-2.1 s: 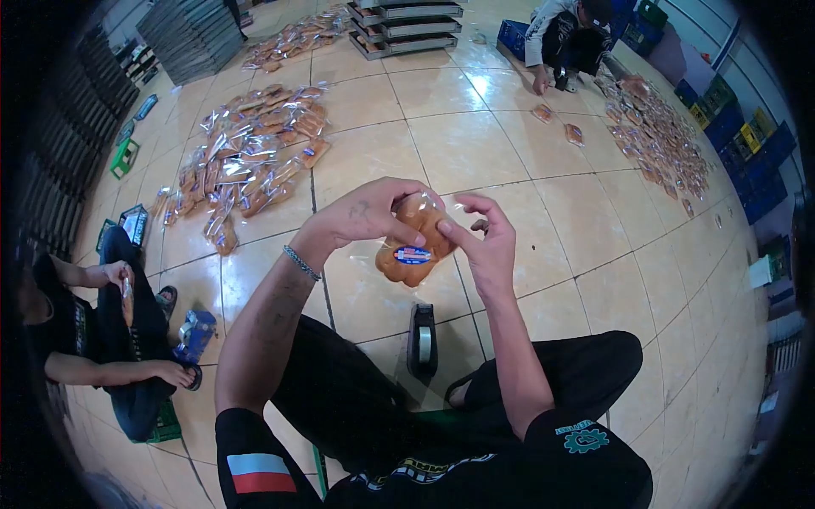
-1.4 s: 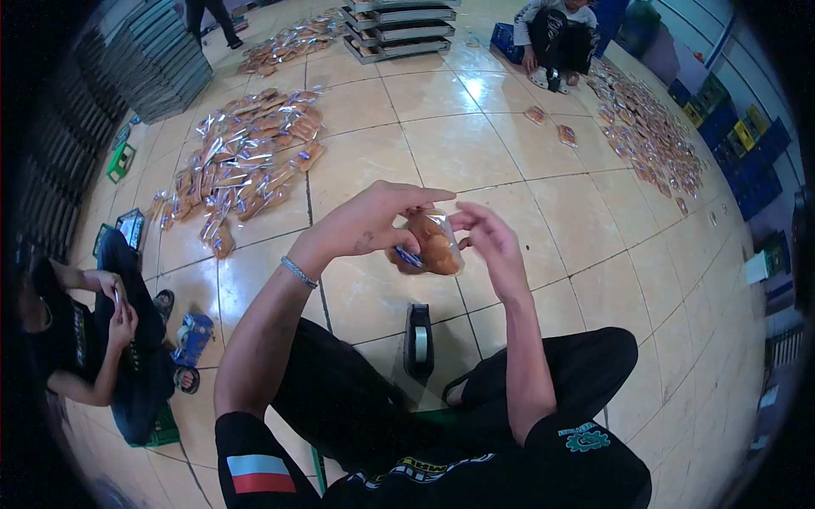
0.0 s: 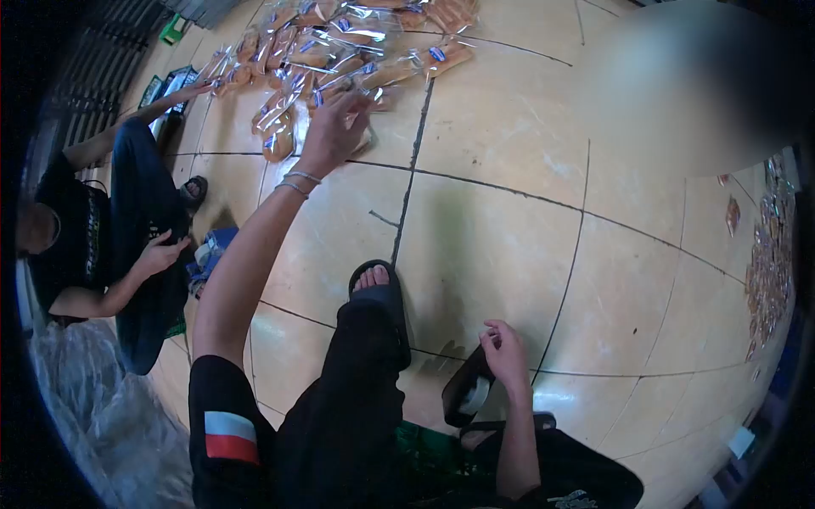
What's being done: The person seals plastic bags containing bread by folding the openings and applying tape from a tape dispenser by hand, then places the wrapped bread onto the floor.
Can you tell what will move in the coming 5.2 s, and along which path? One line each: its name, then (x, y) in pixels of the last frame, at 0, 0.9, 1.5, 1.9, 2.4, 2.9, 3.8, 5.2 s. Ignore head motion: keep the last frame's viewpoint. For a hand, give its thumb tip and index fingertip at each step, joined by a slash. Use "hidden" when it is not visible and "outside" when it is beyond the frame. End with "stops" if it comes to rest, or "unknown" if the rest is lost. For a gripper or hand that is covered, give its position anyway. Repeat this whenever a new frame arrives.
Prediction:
heap of bagged bread: (334, 66) (334, 66) (370, 80) (370, 79) (372, 105) (404, 148) (473, 211) (490, 285)
left hand: (370, 111)/(371, 99) (385, 102)/(370, 79) outside (367, 8)/outside (458, 110)/(450, 80) (341, 61)/(332, 51) (377, 100)/(368, 78) (336, 229)/(306, 205)
right hand: (483, 331)/(488, 321) (612, 272)/(624, 257) (526, 260)/(555, 229) (493, 194)/(520, 167) (469, 146)/(491, 119) (421, 59)/(441, 31) (570, 170)/(588, 160) (562, 215)/(585, 183)

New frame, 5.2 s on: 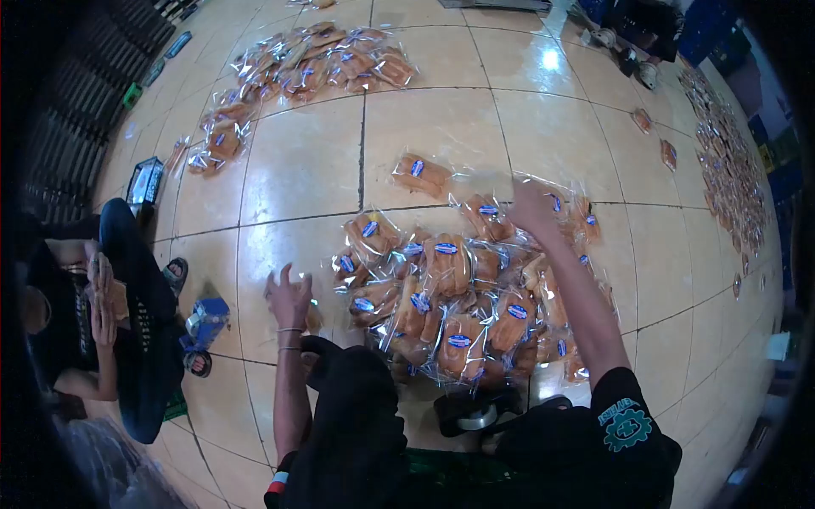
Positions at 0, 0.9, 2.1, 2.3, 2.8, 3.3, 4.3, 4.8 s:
heap of bagged bread: (461, 299) (500, 325) stops
bread in clear plastic bag: hidden (525, 278) (618, 487) (581, 419) (522, 461) (552, 441) (600, 444) (571, 472)
left hand: (310, 277)/(280, 261) (356, 311)/(351, 272) (573, 505)/(602, 456) (504, 452)/(486, 389) (527, 438)/(486, 382) (553, 432)/(485, 372) (570, 458)/(601, 426) (562, 449)/(586, 413)
right hand: (500, 212)/(512, 179) (574, 258)/(562, 268) (633, 485)/(640, 464) (602, 404)/(600, 394) (588, 450)/(641, 333) (564, 433)/(645, 361) (665, 401)/(673, 385) (625, 474)/(639, 466)

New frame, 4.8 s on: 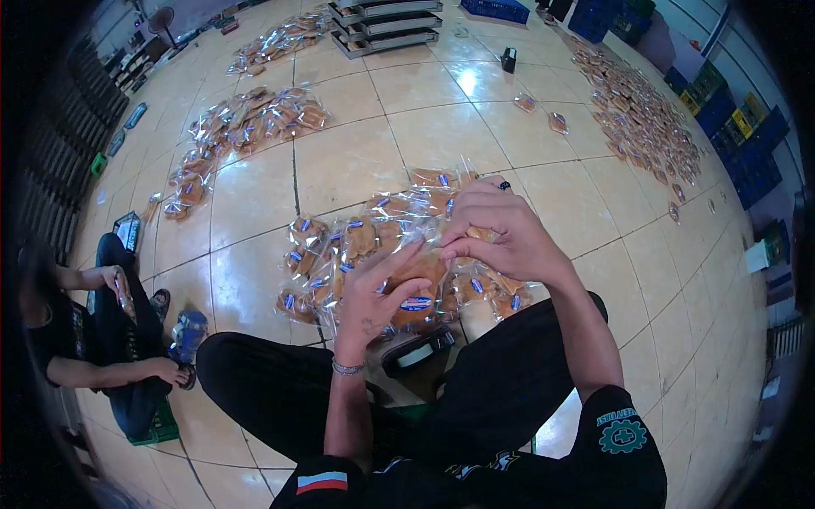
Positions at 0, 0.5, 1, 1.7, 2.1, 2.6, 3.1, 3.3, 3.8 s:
bread in clear plastic bag: (418, 276) (393, 265) (400, 286) (410, 291) (410, 296) (428, 283) (423, 286) (421, 283) (435, 296)
left hand: (423, 281)/(408, 230) (383, 246)/(361, 216) (365, 248)/(363, 234) (376, 251)/(373, 235) (387, 253)/(382, 241) (401, 253)/(395, 244) (403, 257)/(399, 247) (407, 264)/(401, 253) (403, 266)/(403, 266)
right hand: (451, 253)/(456, 241) (391, 245)/(401, 195) (393, 247)/(387, 229) (401, 250)/(391, 233) (408, 245)/(402, 227) (423, 242)/(420, 235) (420, 255)/(415, 246) (425, 256)/(424, 245) (425, 259)/(443, 256)

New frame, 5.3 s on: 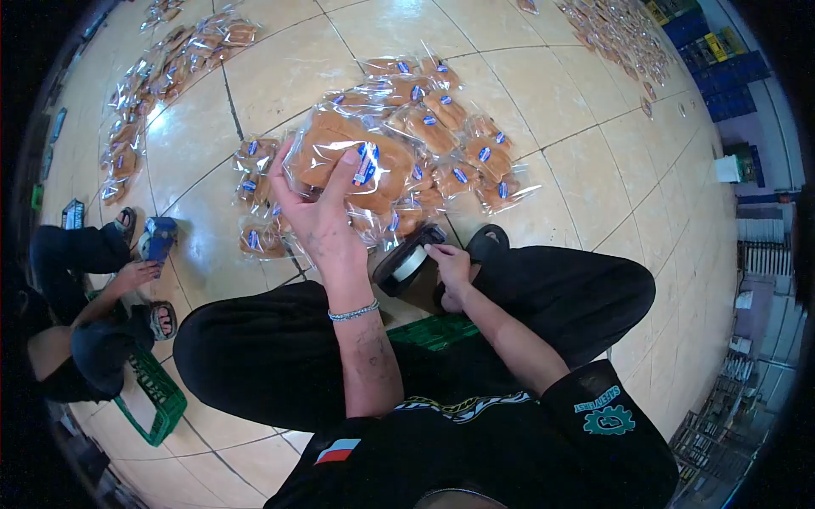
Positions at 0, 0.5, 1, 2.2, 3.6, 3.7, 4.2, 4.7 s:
bread in clear plastic bag: (350, 159) (355, 170) (389, 194) (450, 231) hidden hidden hidden hidden
bread in clear plastic bag: hidden hidden hidden hidden (386, 173) (386, 182) (445, 194) (448, 210)
left hand: (354, 150)/(297, 137) (359, 159)/(297, 144) (400, 190)/(364, 142) (459, 245)/(461, 174) (334, 187)/(308, 166) (376, 215)/(349, 157) (438, 210)/(417, 159) (458, 214)/(439, 160)
right hand: (425, 242)/(430, 243) (421, 238)/(427, 237) (470, 161)/(472, 159) (470, 214)/(476, 200) (395, 185)/(397, 180) (404, 181)/(398, 174) (467, 193)/(465, 184) (473, 195)/(467, 179)

